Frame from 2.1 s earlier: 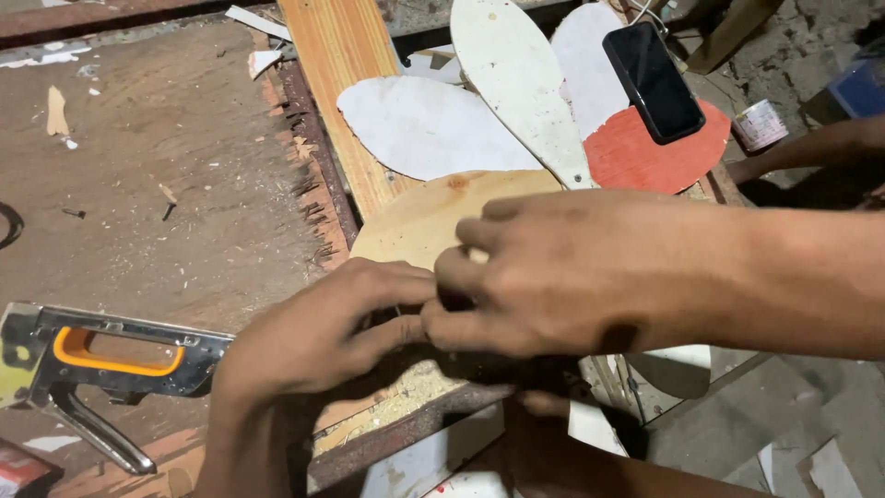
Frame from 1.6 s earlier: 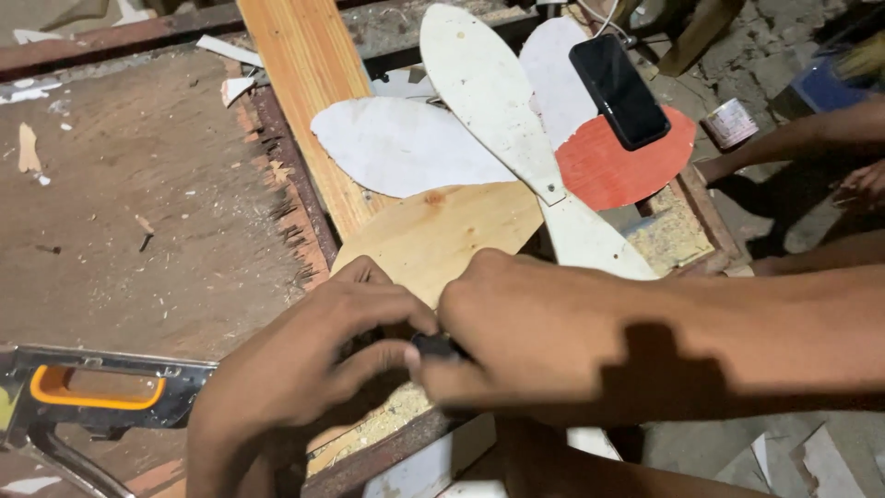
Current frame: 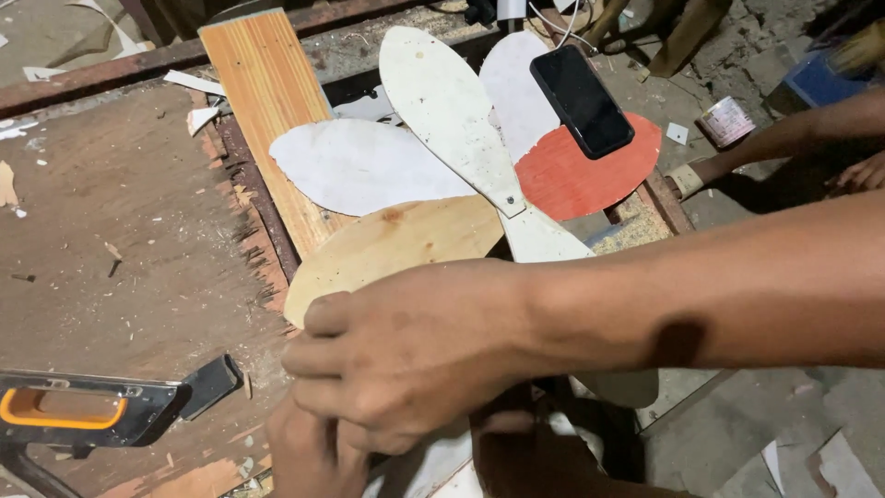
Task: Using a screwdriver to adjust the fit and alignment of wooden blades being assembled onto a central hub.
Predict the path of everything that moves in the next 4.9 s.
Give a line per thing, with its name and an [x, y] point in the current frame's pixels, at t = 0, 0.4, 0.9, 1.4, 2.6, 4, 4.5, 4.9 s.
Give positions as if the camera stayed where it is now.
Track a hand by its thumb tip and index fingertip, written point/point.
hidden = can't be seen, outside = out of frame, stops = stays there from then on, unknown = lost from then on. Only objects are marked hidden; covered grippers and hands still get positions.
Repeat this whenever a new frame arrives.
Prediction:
left hand: [332, 447]/[331, 452] [345, 362]/[348, 376] [359, 386]/[360, 330] [348, 405]/[346, 336] [316, 394]/[331, 334] [316, 394]/[320, 362] [320, 360]/[309, 383] [344, 393]/[347, 368]
right hand: [346, 423]/[371, 400] [393, 361]/[378, 350] [363, 428]/[364, 402] [381, 373]/[390, 358] [376, 408]/[368, 390] [341, 380]/[334, 381] [361, 350]/[367, 350] [352, 399]/[339, 403]

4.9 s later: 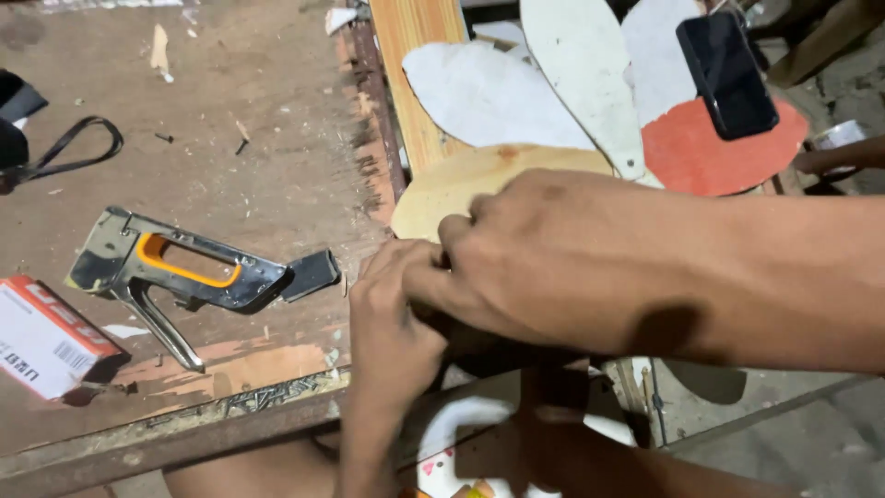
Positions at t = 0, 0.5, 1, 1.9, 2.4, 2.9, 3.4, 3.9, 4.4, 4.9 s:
black-handled screwdriver: hidden hidden hidden [565, 246] [523, 272] [513, 319] [507, 307] [528, 299] [534, 291] [531, 289]
small silver metal fastener: hidden hidden hidden hidden [464, 270] [475, 299] [441, 281] [433, 274] [446, 335] hidden
left hand: [452, 295]/[458, 274] [456, 281]/[452, 257] [451, 290]/[457, 265] [453, 289]/[457, 269] [455, 268]/[456, 263] [474, 301]/[478, 290] [431, 277]/[431, 266] [419, 284]/[422, 271] [433, 336]/[445, 331] [243, 356]/[244, 354]
right hand: [477, 294]/[462, 296] [460, 293]/[468, 299] [464, 278]/[489, 292] [497, 295]/[520, 253] [537, 284]/[517, 258] [536, 322]/[517, 341] [503, 310]/[485, 324] [503, 288]/[491, 306] [507, 273]/[499, 291] [506, 273]/[497, 290]

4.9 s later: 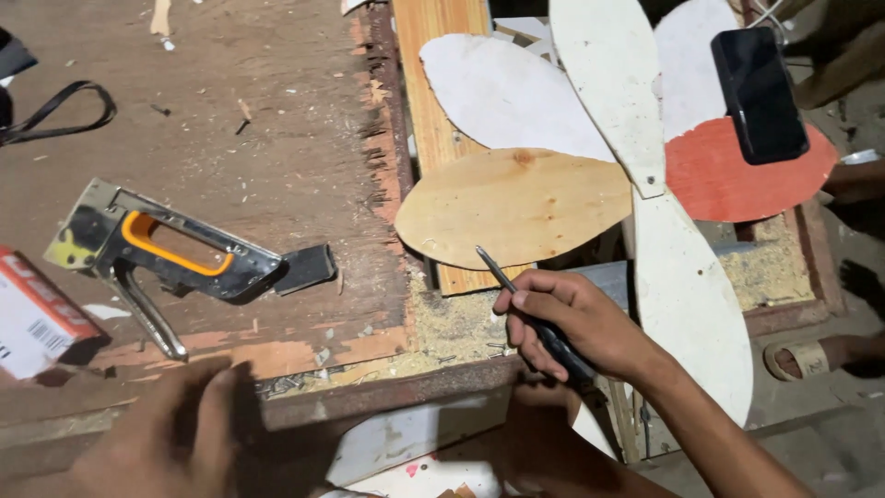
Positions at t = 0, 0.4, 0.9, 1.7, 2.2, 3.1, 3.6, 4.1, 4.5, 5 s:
left hand: [229, 366]/[232, 362] [240, 408]/[216, 414] [233, 414]/[239, 394] [219, 401]/[229, 383] [183, 383]/[191, 375] [240, 390]/[232, 376] [233, 405]/[255, 380] [175, 404]/[171, 382] [142, 396]/[126, 379] [197, 402]/[187, 400]

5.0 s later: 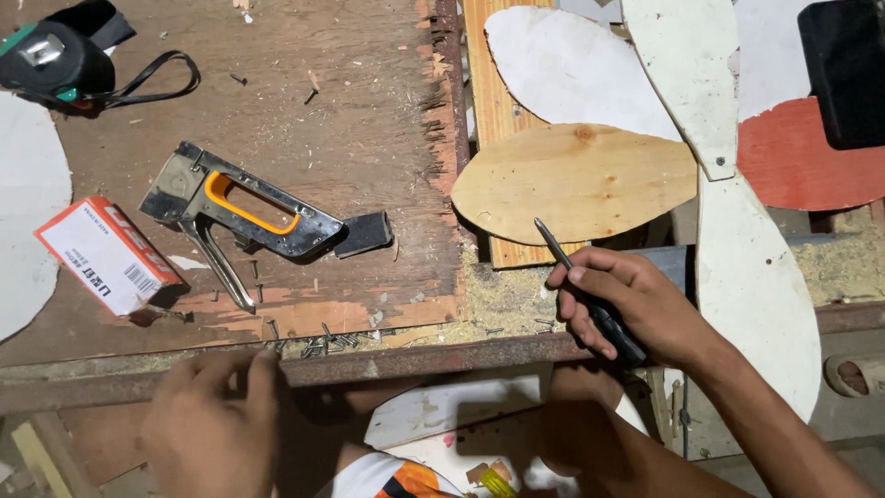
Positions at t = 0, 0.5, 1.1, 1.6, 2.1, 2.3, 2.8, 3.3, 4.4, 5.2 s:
left hand: [261, 351]/[252, 349] [286, 352]/[279, 350] [317, 345]/[291, 350] [308, 349]/[286, 354] [285, 350]/[264, 356] [286, 331]/[274, 358] [387, 296]/[378, 301] [415, 286]/[416, 262] [385, 278]/[382, 270] [460, 267]/[463, 256]
right hand: [569, 271]/[551, 287] [569, 272]/[551, 286] [568, 272]/[553, 287] [569, 271]/[555, 286] [570, 271]/[555, 286] [571, 270]/[556, 285] [570, 270]/[556, 286] [571, 271]/[557, 287] [571, 270]/[559, 284] [572, 289]/[545, 278]

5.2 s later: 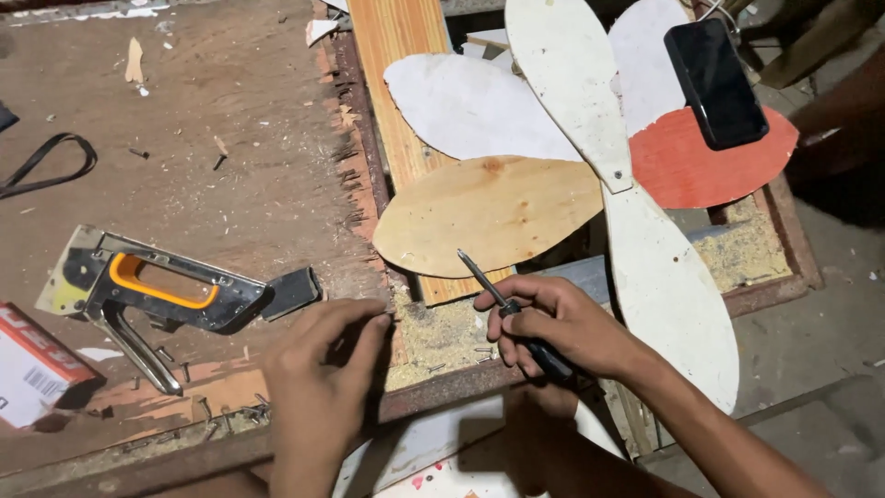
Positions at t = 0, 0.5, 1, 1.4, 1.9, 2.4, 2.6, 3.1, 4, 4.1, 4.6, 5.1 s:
black-handled screwdriver: [516, 317] [515, 315] [513, 316] [514, 316] [515, 315] [515, 314] [508, 309] [541, 316] [506, 291] [503, 285] [497, 282] [493, 281]
small metal screw: [391, 317] [430, 289] [434, 291] [432, 289] hidden hidden hidden hidden [436, 293] stops
left hand: [385, 319]/[387, 307] [421, 293]/[417, 272] [425, 294]/[425, 268] [421, 294]/[423, 264] [445, 290]/[444, 277] [443, 296]/[447, 272] [444, 295]/[451, 283] [439, 296]/[424, 260] [438, 296]/[430, 272] [436, 296]/[431, 274] [449, 302]/[442, 281] [447, 299]/[445, 289]
right hand: [501, 318]/[476, 311] [500, 315]/[478, 310] [499, 313]/[477, 310] [498, 314]/[477, 311] [498, 313]/[477, 310] [498, 313]/[476, 310] [498, 315]/[470, 307] [561, 337]/[548, 305] [549, 333]/[524, 281] [554, 326]/[526, 273] [471, 268]/[583, 303] [482, 232]/[562, 288]

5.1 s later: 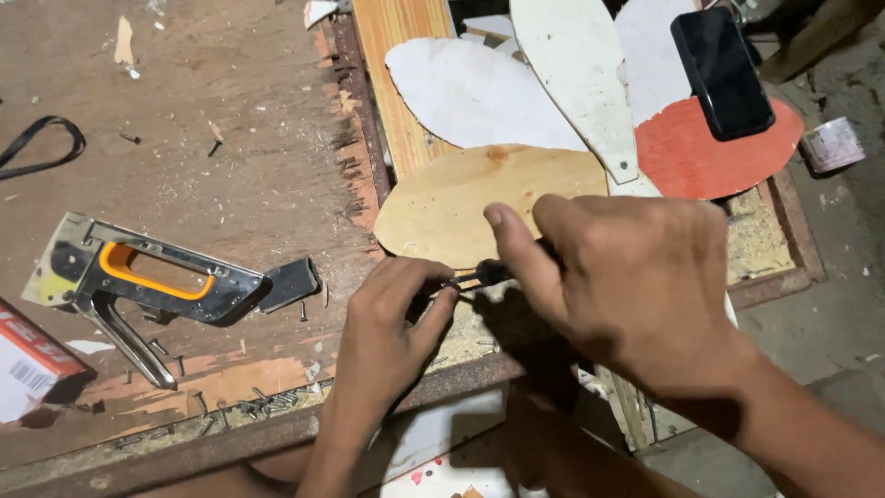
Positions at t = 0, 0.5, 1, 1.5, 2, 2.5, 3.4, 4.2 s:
black-handled screwdriver: [503, 270] [521, 265] [506, 273] [512, 271] [513, 281] [501, 253] [505, 269] [489, 279]
right hand: [493, 219]/[575, 277] [475, 289]/[578, 289] [475, 284]/[585, 302] [463, 286]/[558, 292] [466, 277]/[568, 291] [457, 250]/[544, 255] [532, 301]/[521, 238] [514, 254]/[509, 253]

